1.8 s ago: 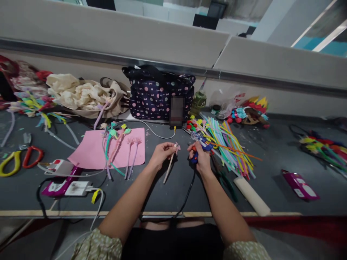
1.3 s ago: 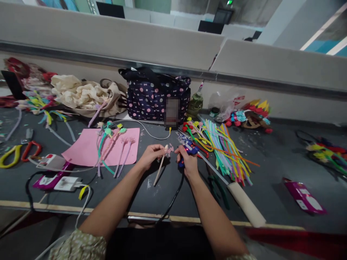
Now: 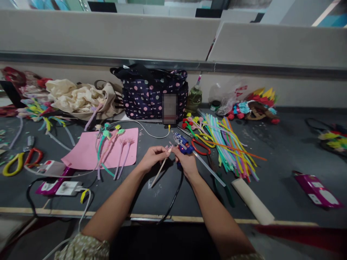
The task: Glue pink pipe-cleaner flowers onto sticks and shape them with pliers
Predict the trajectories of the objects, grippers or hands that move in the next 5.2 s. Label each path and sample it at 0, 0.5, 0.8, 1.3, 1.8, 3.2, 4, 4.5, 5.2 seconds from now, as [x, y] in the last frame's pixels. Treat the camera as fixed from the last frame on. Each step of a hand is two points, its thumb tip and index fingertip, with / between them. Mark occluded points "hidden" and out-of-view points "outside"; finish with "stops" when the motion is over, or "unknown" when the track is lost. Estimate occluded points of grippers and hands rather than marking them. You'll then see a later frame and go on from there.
beige pipe-cleaner stem with pink flower tip: [161, 168] [155, 161] [155, 161] [155, 156] [155, 158] [156, 158] [156, 157] [153, 157] [148, 155]
blue hot glue gun: [184, 145] [186, 144] [186, 145] [179, 149] [177, 150] [177, 150] [177, 150] [188, 145] [166, 150]
left hand: [170, 154]/[168, 157] [162, 148]/[160, 150] [164, 148]/[162, 150] [160, 144]/[159, 143] [160, 144]/[160, 144] [161, 145]/[160, 145] [161, 144]/[159, 144] [157, 143]/[156, 143] [150, 140]/[148, 142]
right hand: [173, 147]/[175, 149] [176, 146]/[180, 147] [176, 146]/[177, 149] [169, 151]/[169, 152] [167, 152]/[168, 152] [167, 153]/[168, 154] [167, 153]/[168, 155] [177, 146]/[179, 149] [168, 154]/[168, 150]

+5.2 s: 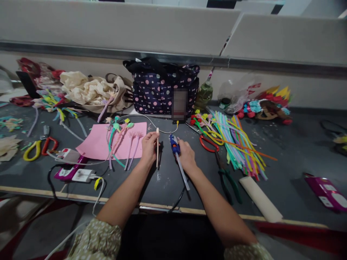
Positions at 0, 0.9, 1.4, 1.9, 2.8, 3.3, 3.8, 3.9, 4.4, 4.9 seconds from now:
beige pipe-cleaner stem with pink flower tip: [158, 148] [162, 151] [164, 156] [164, 155] [167, 154] stops
blue hot glue gun: [175, 145] [189, 141] [197, 139] [199, 140] [202, 140] [201, 140] stops
left hand: [160, 134]/[158, 135] [168, 138]/[165, 138] [174, 143]/[172, 144] [176, 146]/[174, 146] [178, 149]/[176, 149] stops
right hand: [176, 149]/[176, 145] [182, 144]/[182, 143] [185, 142]/[185, 141] [185, 141]/[187, 142] [188, 140]/[190, 140] [187, 140]/[189, 141] stops

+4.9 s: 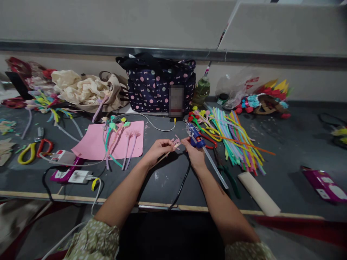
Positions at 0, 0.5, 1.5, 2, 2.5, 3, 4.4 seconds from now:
beige pipe-cleaner stem with pink flower tip: [165, 155] [165, 154] [165, 155] [165, 157] [163, 152] [161, 148] [161, 148]
blue hot glue gun: [196, 137] [195, 137] [195, 137] [198, 138] [192, 138] [187, 140] [184, 142]
left hand: [176, 149]/[175, 149] [177, 149]/[175, 149] [177, 149]/[175, 150] [175, 144]/[174, 145] [171, 139]/[171, 140] [167, 136]/[167, 137] [167, 136]/[167, 137]
right hand: [182, 139]/[185, 140] [182, 139]/[185, 141] [182, 139]/[186, 141] [185, 137]/[184, 138] [180, 139]/[183, 141] [176, 142]/[175, 143] [173, 145]/[174, 145]

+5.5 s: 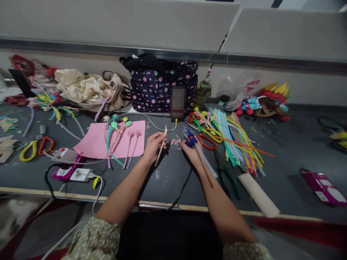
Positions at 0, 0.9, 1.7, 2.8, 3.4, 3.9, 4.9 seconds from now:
beige pipe-cleaner stem with pink flower tip: [161, 147] [162, 149] [167, 153] stops
blue hot glue gun: [190, 138] [196, 136] stops
left hand: [167, 135]/[167, 136] [170, 136]/[168, 138] [178, 145]/[177, 148] stops
right hand: [182, 142]/[185, 142] [184, 139]/[187, 140] [186, 138]/[191, 138] [185, 139]/[190, 138] [185, 139]/[190, 138] [184, 139]/[190, 138] [184, 139]/[187, 139]

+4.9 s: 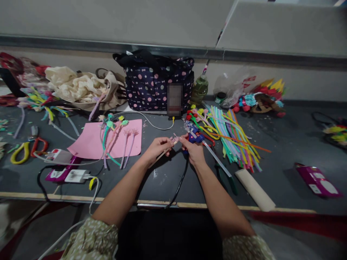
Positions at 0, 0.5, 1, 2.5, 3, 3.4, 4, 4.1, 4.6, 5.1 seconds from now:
beige pipe-cleaner stem with pink flower tip: [164, 152] [164, 153] [163, 151] [168, 149] [167, 149] [167, 150] [165, 154] [165, 154] [158, 148] [157, 146]
blue hot glue gun: [194, 135] [194, 135] [197, 135] [192, 135] [191, 136] [190, 136] [187, 136] [187, 136] [186, 137] [180, 140]
left hand: [176, 143]/[173, 147] [177, 144]/[173, 147] [174, 140]/[172, 144] [166, 135]/[165, 126] [168, 134]/[169, 141] [172, 137]/[172, 138] [176, 143]/[176, 138] [175, 143]/[176, 137] [166, 135]/[165, 136] [164, 133]/[163, 134]
right hand: [181, 137]/[184, 137] [180, 137]/[184, 137] [185, 133]/[188, 136] [178, 138]/[184, 137] [178, 139]/[182, 138] [176, 140]/[181, 138] [175, 140]/[179, 139] [176, 140]/[179, 139] [181, 138]/[176, 145] [173, 142]/[172, 146]

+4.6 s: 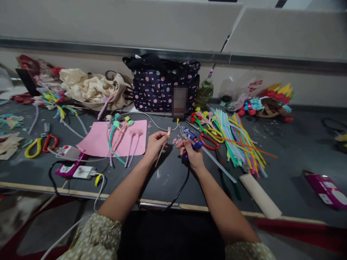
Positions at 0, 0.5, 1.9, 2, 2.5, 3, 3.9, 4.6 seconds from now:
blue hot glue gun: [191, 139] [185, 141] [185, 142] [185, 142] [185, 142] [185, 142] [196, 136] [193, 138]
right hand: [185, 140]/[181, 147] [178, 143]/[176, 148] [176, 144]/[176, 149] [176, 144]/[176, 149] [176, 144]/[177, 149] [175, 144]/[176, 148] [185, 139]/[187, 140] [184, 139]/[186, 141]

